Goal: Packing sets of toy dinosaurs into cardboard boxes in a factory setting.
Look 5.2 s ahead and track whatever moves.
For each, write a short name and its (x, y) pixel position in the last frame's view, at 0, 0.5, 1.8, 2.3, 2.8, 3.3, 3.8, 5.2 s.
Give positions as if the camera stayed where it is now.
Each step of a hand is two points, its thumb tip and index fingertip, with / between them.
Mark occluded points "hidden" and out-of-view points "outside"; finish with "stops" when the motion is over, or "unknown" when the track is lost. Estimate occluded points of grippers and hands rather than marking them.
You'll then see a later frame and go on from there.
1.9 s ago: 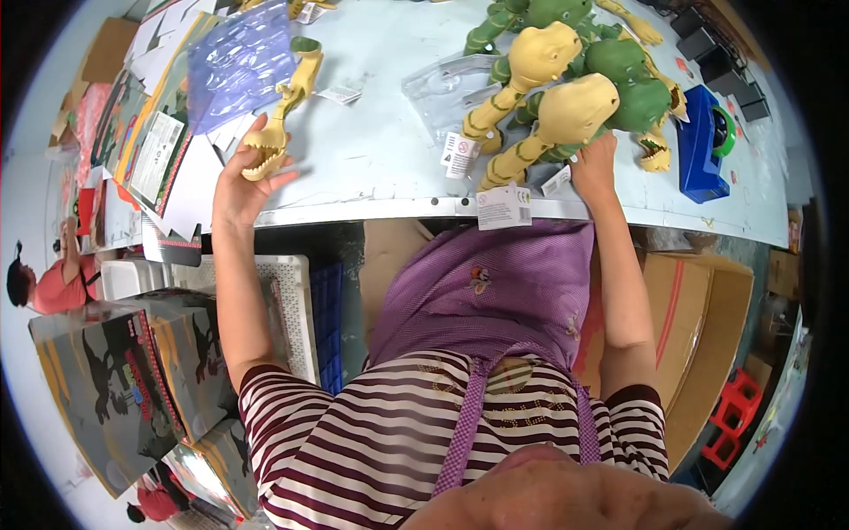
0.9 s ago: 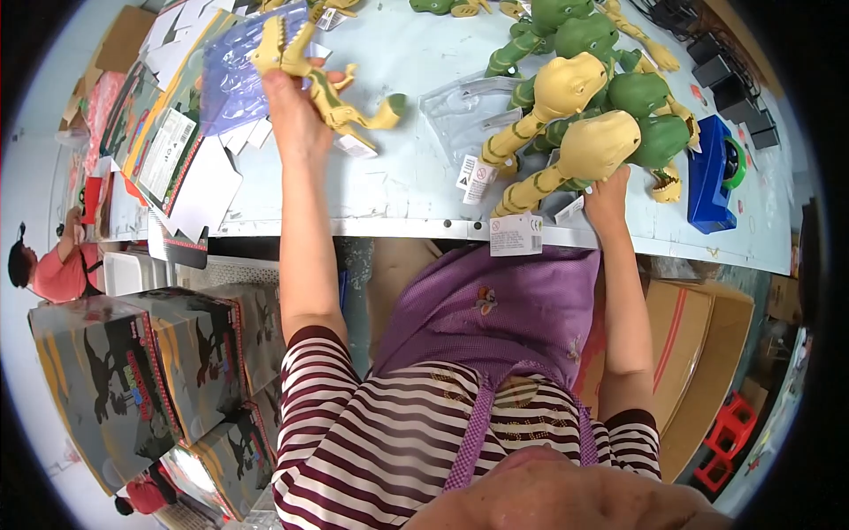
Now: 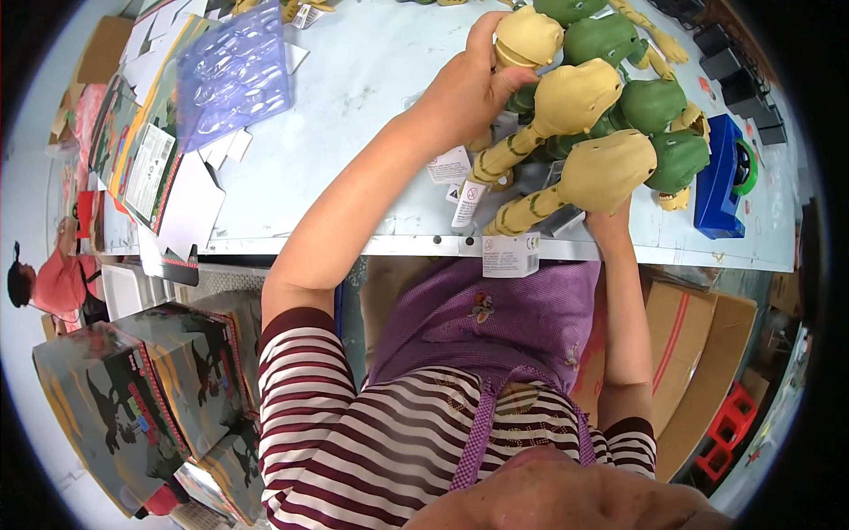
yellow toy dinosaur: (515, 56) (509, 78) (508, 83) (516, 77) stops
yellow toy dinosaur: (674, 199) (674, 199) (674, 199) (674, 199) (687, 152) (694, 267) (246, 243) (476, 8)
left hand: (525, 65)/(513, 3) (516, 99)/(489, 33) (487, 110)/(477, 90) (400, 69)/(399, 50) (360, 121)/(351, 98) (467, 264)/(439, 254) (287, 183)/(277, 145) (488, 38)/(455, 43)
right hand: (582, 181)/(576, 164) (583, 179)/(579, 160) (584, 171)/(575, 149) (581, 164)/(580, 137) (654, 175)/(675, 164) (628, 369)/(670, 355) (655, 262)/(645, 235) (604, 187)/(598, 169)

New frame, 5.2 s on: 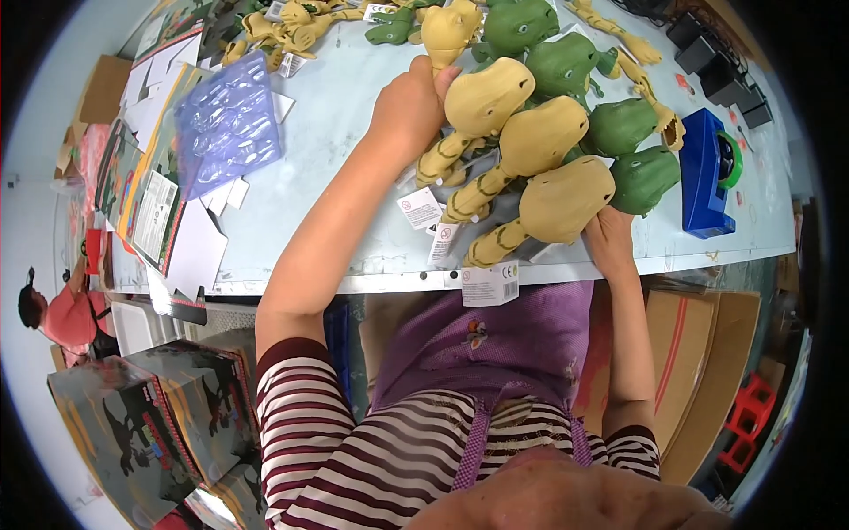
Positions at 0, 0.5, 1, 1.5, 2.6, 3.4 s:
yellow toy dinosaur: (443, 46) (424, 57) (441, 68) (580, 55) stops
dinosaur-printed cardboard display box: (159, 199) (159, 199) (159, 199) (159, 199) (166, 199) (138, 165)
left hand: (457, 75)/(428, 82) (433, 85)/(423, 81) (411, 120)/(408, 97) (383, 165)/(360, 124) (184, 239)/(170, 244) (141, 209)/(139, 206)
right hand: (586, 205)/(580, 188) (587, 202)/(582, 186) (580, 195)/(584, 179) (586, 190)/(592, 181) (635, 204)/(644, 191) (637, 206)/(646, 190)

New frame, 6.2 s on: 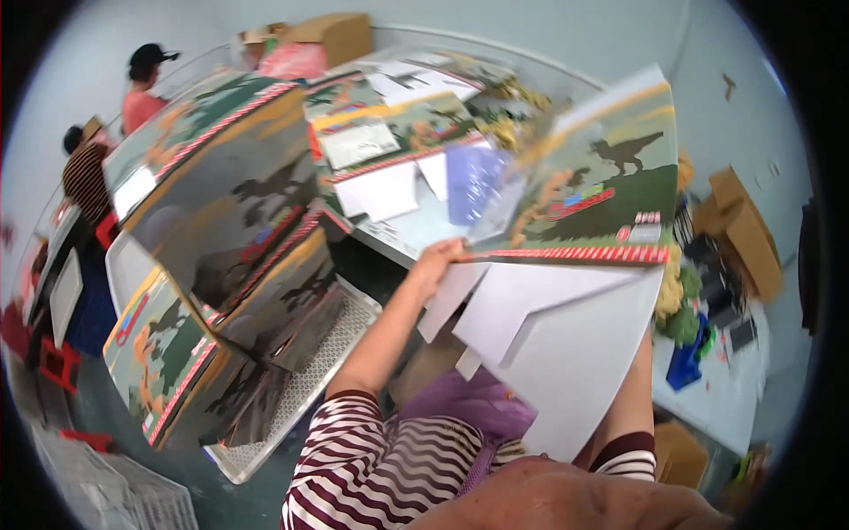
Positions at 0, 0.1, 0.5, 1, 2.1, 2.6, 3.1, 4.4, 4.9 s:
dinosaur-printed cardboard display box: (577, 245) (547, 201) (470, 171) (470, 197) (487, 202) (509, 204) (554, 215) (562, 220) (552, 217)
left hand: (461, 245)/(465, 242) (466, 246)/(470, 240) (414, 274)/(425, 231) (416, 277)/(404, 245) (354, 67)/(352, 64) (487, 77)/(478, 73) (532, 80)/(522, 81) (497, 83)/(516, 107) (490, 74)/(513, 99)
right hand: (658, 285)/(634, 278) (630, 183)/(606, 183) (586, 105)/(576, 132) (590, 128)/(566, 138) (602, 197)/(594, 213) (577, 268)/(556, 272) (620, 124)/(627, 86) (690, 142)/(679, 132) (605, 191)/(589, 171)

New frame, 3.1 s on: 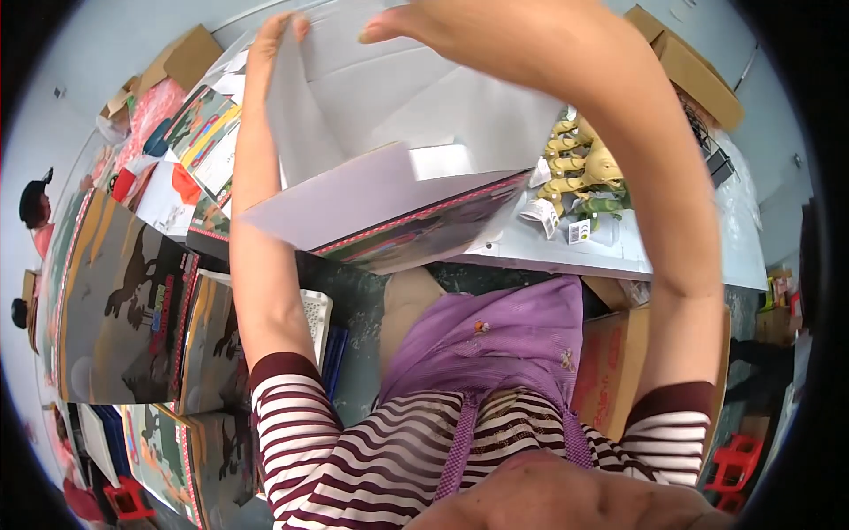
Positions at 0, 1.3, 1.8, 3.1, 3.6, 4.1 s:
left hand: (306, 17)/(307, 22) (257, 51)/(306, 55) (255, 45)/(305, 47) (282, 38)/(331, 51) (295, 46)/(321, 63) (300, 39)/(330, 54)
right hand: (390, 1)/outside outside (431, 89)/(413, 74) (407, 83)/(399, 48) (434, 236)/(412, 162) (429, 194)/(409, 145)

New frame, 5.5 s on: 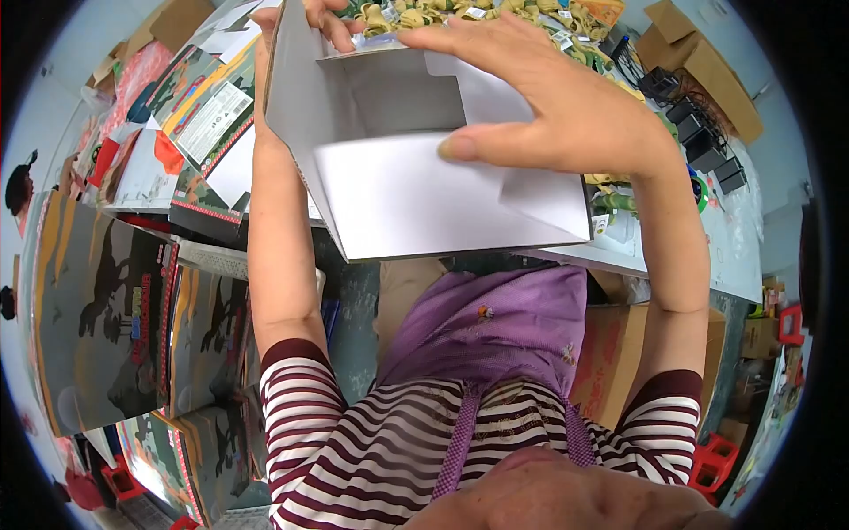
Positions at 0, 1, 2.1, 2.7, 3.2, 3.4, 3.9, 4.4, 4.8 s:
dinosaur-printed cardboard display box: (424, 146) (451, 162) (446, 160) (444, 157) (444, 168) (406, 168) (450, 114) (420, 102) (459, 114)
left hand: (263, 2)/(311, 17) (449, 124)/(442, 91) (430, 111)/(411, 62) (364, 62)/(334, 21) (326, 87)/(287, 52) (109, 70)/(117, 33) (310, 121)/(323, 120) (328, 116)/(294, 67) (418, 129)/(362, 49)
right hand: (460, 149)/(409, 31) (501, 144)/(495, 107) (523, 130)/(539, 77) (542, 140)/(550, 84) (586, 126)/(564, 73) (607, 48)/outside (443, 271)/(394, 247) (460, 212)/(467, 155) (471, 191)/(464, 155)

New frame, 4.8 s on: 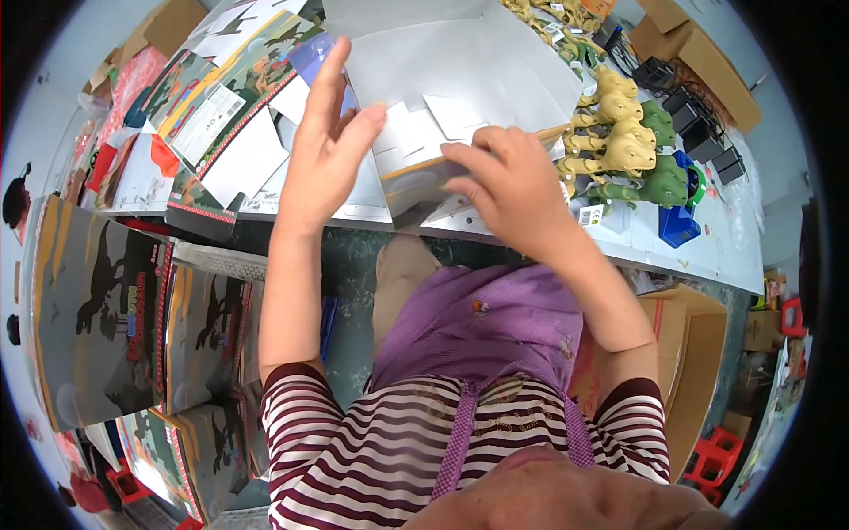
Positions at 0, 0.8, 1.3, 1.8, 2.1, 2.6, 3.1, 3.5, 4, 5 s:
yellow toy dinosaur: (608, 114) (608, 114) (608, 114) (608, 114) (597, 111) (618, 100) (603, 101) (618, 159) (622, 148) (620, 161)
yellow toy dinosaur: (606, 89) (606, 89) (606, 89) (606, 89) (601, 88) (624, 85) (621, 93) (648, 166) (649, 153) (648, 165)
clear plastic tray of green and yellow toy dinosaurs: (621, 146) (621, 146) (621, 146) (621, 146) (620, 153) (624, 140) (612, 143) (620, 173) (628, 153) (619, 167)
dinosaur-printed cardboard display box: (444, 106) (473, 103) (478, 103) (460, 75) stops
left hand: (400, 121)/(344, 46) (448, 208)/(429, 181) (417, 167)/(399, 130) (506, 218)/(509, 188) (553, 225)/(533, 190) (555, 181)/(518, 151) (545, 178)/(512, 147) (526, 160)/(505, 161) (539, 148)/(520, 146) (506, 159)/(519, 174)
right hand: (459, 183)/(450, 147) (439, 160)/(431, 130) (458, 106)/(454, 96) (683, 232)/(683, 226) (624, 210)/(628, 207) (611, 215)/(611, 205) (620, 164)/(615, 159) (637, 207)/(628, 201) (649, 197)/(628, 186) (628, 177)/(624, 168)

